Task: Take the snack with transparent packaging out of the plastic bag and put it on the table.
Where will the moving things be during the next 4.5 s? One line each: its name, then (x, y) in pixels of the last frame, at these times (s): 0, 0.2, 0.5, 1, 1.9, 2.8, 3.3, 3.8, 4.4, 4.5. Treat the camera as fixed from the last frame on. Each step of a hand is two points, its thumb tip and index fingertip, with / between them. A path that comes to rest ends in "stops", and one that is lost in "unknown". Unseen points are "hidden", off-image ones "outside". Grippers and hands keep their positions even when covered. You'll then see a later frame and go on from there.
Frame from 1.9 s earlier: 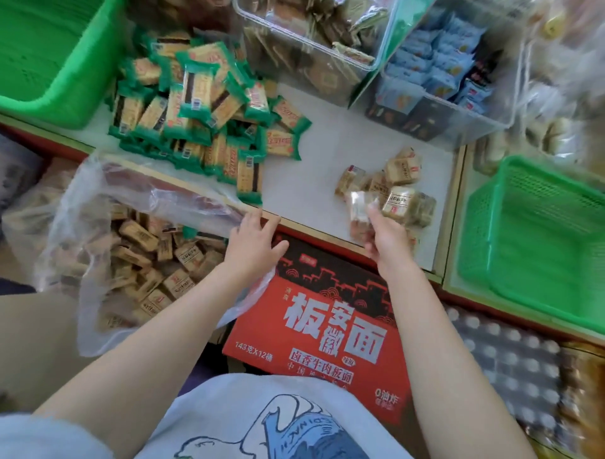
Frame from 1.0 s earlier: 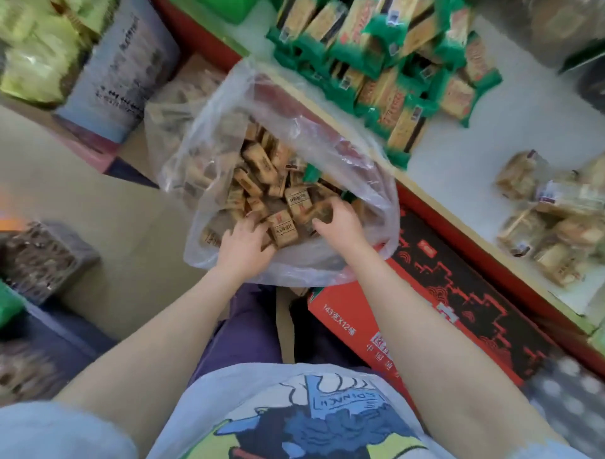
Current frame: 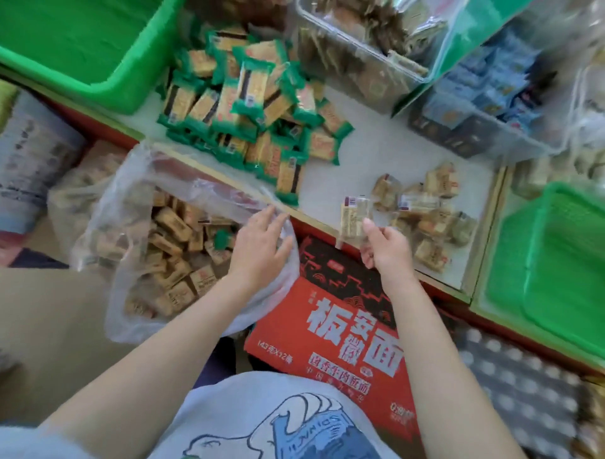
clear-wrapped tan snack: (354, 218) (422, 191) (410, 160) stops
clear-wrapped tan snack: (203, 279) (203, 279) (203, 279) (203, 279) (255, 249) (478, 186) stops
clear-wrapped tan snack: (180, 296) (180, 296) (180, 296) (180, 296) (180, 296) (180, 296) (182, 295) (178, 286) (373, 215) (430, 190)
left hand: (290, 233)/(284, 212) (339, 236)/(335, 214) (322, 237)/(319, 216) (174, 291)/(161, 271) (250, 245)/(244, 241) (308, 234)/(300, 219) (179, 306)/(171, 284) (173, 300)/(170, 277) (325, 222)/(321, 213) (332, 241)/(323, 224)
right hand: (363, 221)/(362, 236) (428, 203)/(422, 212) (384, 233)/(383, 230) (221, 268)/(223, 265) (249, 270)/(253, 258) (355, 234)/(352, 235) (209, 278)/(220, 274) (183, 280)/(190, 283) (381, 217)/(378, 231) (427, 201)/(420, 208)

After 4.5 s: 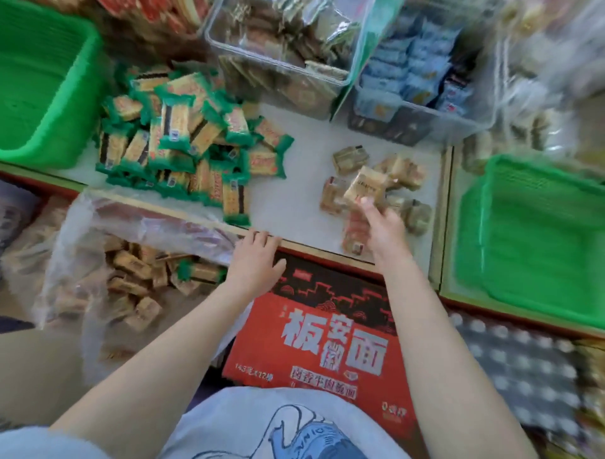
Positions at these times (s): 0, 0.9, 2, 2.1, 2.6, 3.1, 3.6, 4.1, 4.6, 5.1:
clear-wrapped tan snack: (368, 187) hidden hidden (387, 171) (387, 171) (387, 171) (387, 171) (387, 171) hidden hidden
clear-wrapped tan snack: (144, 313) (144, 313) (380, 191) (382, 192) (341, 189) stops
clear-wrapped tan snack: (190, 280) (190, 280) (190, 280) (190, 280) (190, 280) (192, 279) (172, 300) (295, 236) (396, 180) (396, 173)
left hand: (283, 255)/(274, 240) (129, 326)/(133, 327) (267, 255)/(264, 230) (268, 256)/(264, 228) (155, 315)/(145, 306) (150, 330)/(139, 318) (134, 311)/(147, 318) (290, 249)/(282, 228) (307, 261)/(300, 244) (190, 300)/(182, 295)
right hand: (360, 200)/(357, 207) (153, 311)/(167, 295) (363, 206)/(364, 208) (362, 214)/(366, 211) (195, 281)/(192, 278) (181, 301)/(209, 278) (159, 313)/(179, 293) (311, 235)/(306, 233) (394, 209)/(391, 205) (227, 281)/(225, 280)

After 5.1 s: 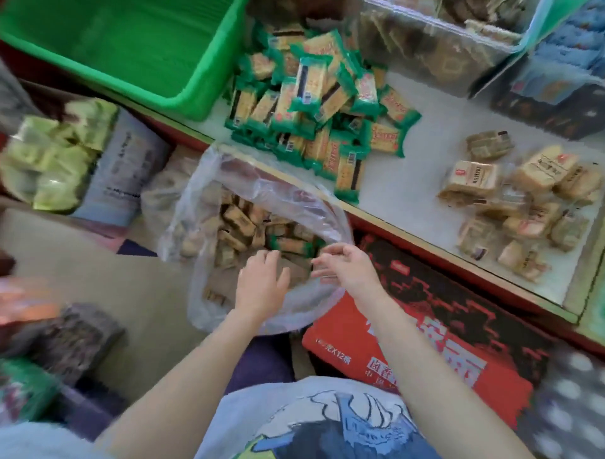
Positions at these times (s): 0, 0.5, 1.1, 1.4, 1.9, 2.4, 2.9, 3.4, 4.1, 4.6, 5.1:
green-edged cracker packet: (292, 246) (285, 249) (299, 205) (373, 140) (340, 156) stops
green-edged cracker packet: (312, 260) (312, 260) (312, 260) (312, 260) (312, 260) (314, 252) (310, 260) (285, 265) (357, 89) (394, 106) (394, 106)
clear-wrapped tan snack: hidden hidden hidden hidden hidden hidden hidden hidden hidden (314, 247) (292, 249)
left hand: (285, 268)/(275, 260) (242, 290)/(235, 279) (291, 198)/(292, 200) (314, 174)/(303, 151) (307, 185)/(301, 162) (280, 287)/(272, 278) (289, 261)/(290, 257) (274, 274)/(273, 266) (286, 188)/(293, 185) (254, 260)/(255, 261) (234, 281)/(235, 280)
right hand: (324, 257)/(322, 255) (273, 246)/(279, 246) (300, 208)/(308, 201) (373, 143)/(374, 146) (353, 146)/(365, 137) (294, 261)/(303, 260) (304, 272)/(318, 258) (284, 268)/(280, 267) (352, 135)/(350, 142) (288, 253)/(298, 256) (274, 255)/(283, 258)

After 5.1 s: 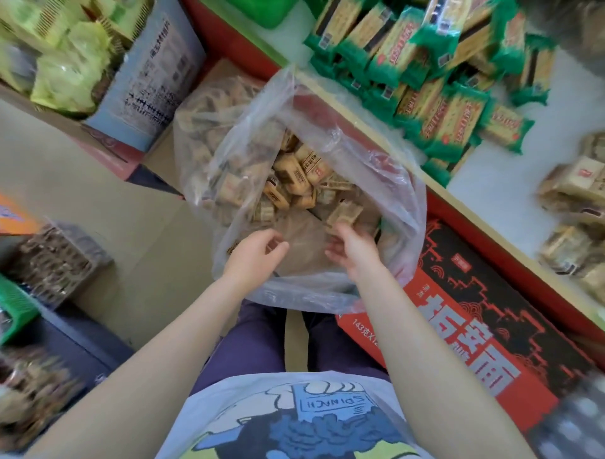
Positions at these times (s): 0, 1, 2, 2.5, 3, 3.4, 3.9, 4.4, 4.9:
clear-wrapped tan snack: (581, 180) (581, 180) (581, 180) (581, 180) (581, 180) (581, 180) (578, 151) (580, 164) outside
clear-wrapped tan snack: (344, 216) outside hidden hidden outside outside outside outside outside
clear-wrapped tan snack: (292, 174) (292, 174) (292, 174) (285, 167) (361, 192) outside outside outside outside
left hand: (285, 242)/(283, 241) (499, 262)/(496, 221) (258, 228)/(254, 188) (237, 202)/(215, 161) (336, 155)/(336, 149) outside/(595, 235) outside outside outside
right hand: (333, 221)/(338, 225) outside (313, 221)/(319, 209) (278, 181)/(297, 174) (374, 182)/(371, 186) outside outside outside outside

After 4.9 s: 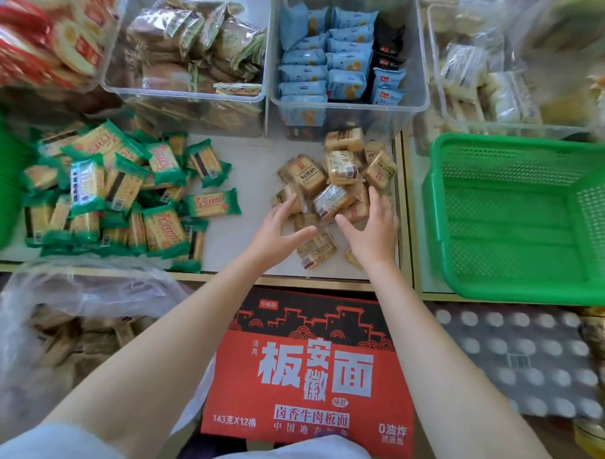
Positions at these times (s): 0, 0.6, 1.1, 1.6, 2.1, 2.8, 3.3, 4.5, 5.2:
clear-wrapped tan snack: hidden hidden (43, 379) (21, 380) (69, 348) (332, 228) (323, 225) stops
clear-wrapped tan snack: hidden hidden hidden hidden hidden hidden hidden (186, 320) (361, 221)
left hand: (316, 227)/(297, 193) (47, 389)/(29, 371) (9, 409)/outside outside (38, 348)/(37, 339) (246, 299)/(234, 270) (105, 371)/(91, 342) (80, 349)/(77, 325) (252, 300)/(242, 272)
right hand: (338, 215)/(372, 188) (90, 359)/(105, 349) (34, 396)/(68, 361) (10, 397)/(33, 384) (53, 362)/(63, 339) (319, 251)/(332, 225) (159, 334)/(159, 324) (131, 333)/(141, 324) (331, 237)/(348, 230)

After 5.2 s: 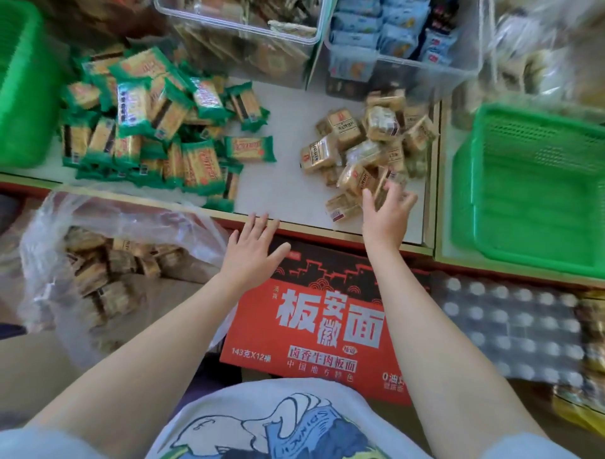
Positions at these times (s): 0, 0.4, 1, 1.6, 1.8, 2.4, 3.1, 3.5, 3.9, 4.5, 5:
clear-wrapped tan snack: (356, 180) (346, 173) (345, 175) stops
clear-wrapped tan snack: hidden hidden (161, 263) (165, 275) (224, 246) (415, 184) hidden hidden hidden (412, 185) (412, 185)
clear-wrapped tan snack: (115, 298) (115, 298) (115, 298) (115, 298) (115, 298) (115, 298) (115, 298) (111, 296) (106, 285) (365, 215) (411, 214)
left hand: (286, 241)/(275, 216) (256, 236)/(252, 220) (131, 319)/(128, 303) (135, 274)/(148, 272) (210, 239)/(215, 246) (300, 235)/(290, 214) (79, 330)/(58, 309) (63, 329)/(47, 307) (35, 307)/(41, 292) (319, 224)/(315, 195) (353, 234)/(347, 203)
right hand: (368, 191)/(384, 187) (325, 188)/(340, 175) (140, 274)/(161, 264) (163, 277)/(158, 270) (211, 262)/(219, 231) (387, 199)/(403, 191) (112, 295)/(135, 289) (102, 303)/(128, 298) (101, 289)/(116, 289) (369, 204)/(383, 205) (404, 226)/(427, 208)

